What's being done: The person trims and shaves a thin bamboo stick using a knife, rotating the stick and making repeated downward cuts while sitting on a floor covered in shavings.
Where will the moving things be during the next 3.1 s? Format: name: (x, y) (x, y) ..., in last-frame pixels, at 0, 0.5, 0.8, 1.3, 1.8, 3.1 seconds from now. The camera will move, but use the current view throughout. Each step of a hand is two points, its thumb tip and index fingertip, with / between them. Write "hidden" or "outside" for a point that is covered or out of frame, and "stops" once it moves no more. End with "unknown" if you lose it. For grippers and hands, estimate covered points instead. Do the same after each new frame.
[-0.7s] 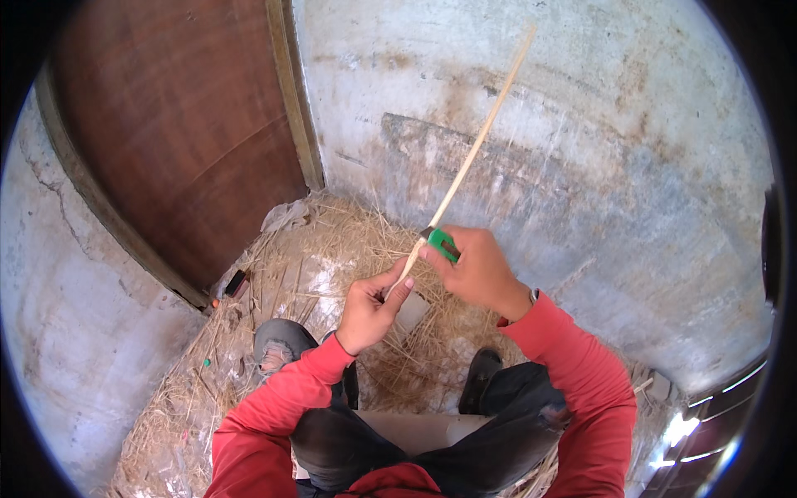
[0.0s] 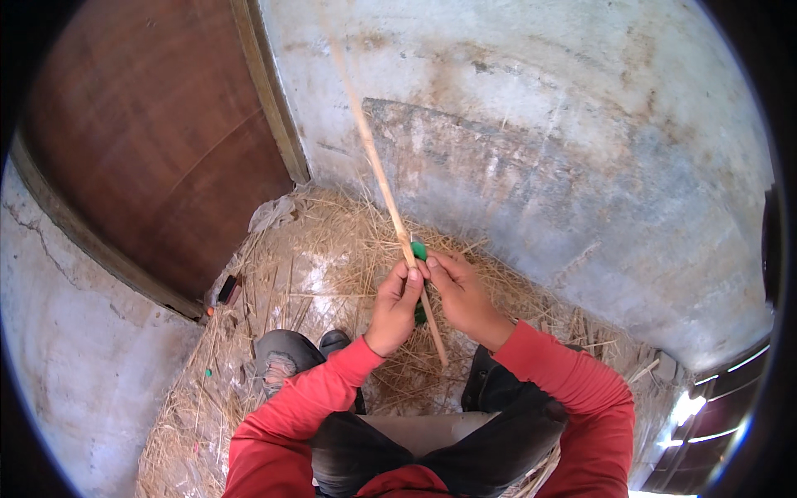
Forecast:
thin bamboo stick: hidden hidden (633, 134) (330, 164) (381, 186) (407, 310)
green utility knife: (420, 271) (433, 205) (399, 217) (404, 232) (416, 247) (462, 263)
left hand: (414, 269)/(425, 275) (453, 221)/(453, 180) (401, 223)/(385, 184) (394, 235)/(409, 216) (409, 253)/(421, 235) (370, 335)/(367, 286)
right hand: (428, 268)/(421, 252) (705, 235)/(689, 237) (612, 200)/(593, 223) (420, 289)/(415, 304) (414, 256)/(403, 256) (473, 266)/(462, 257)

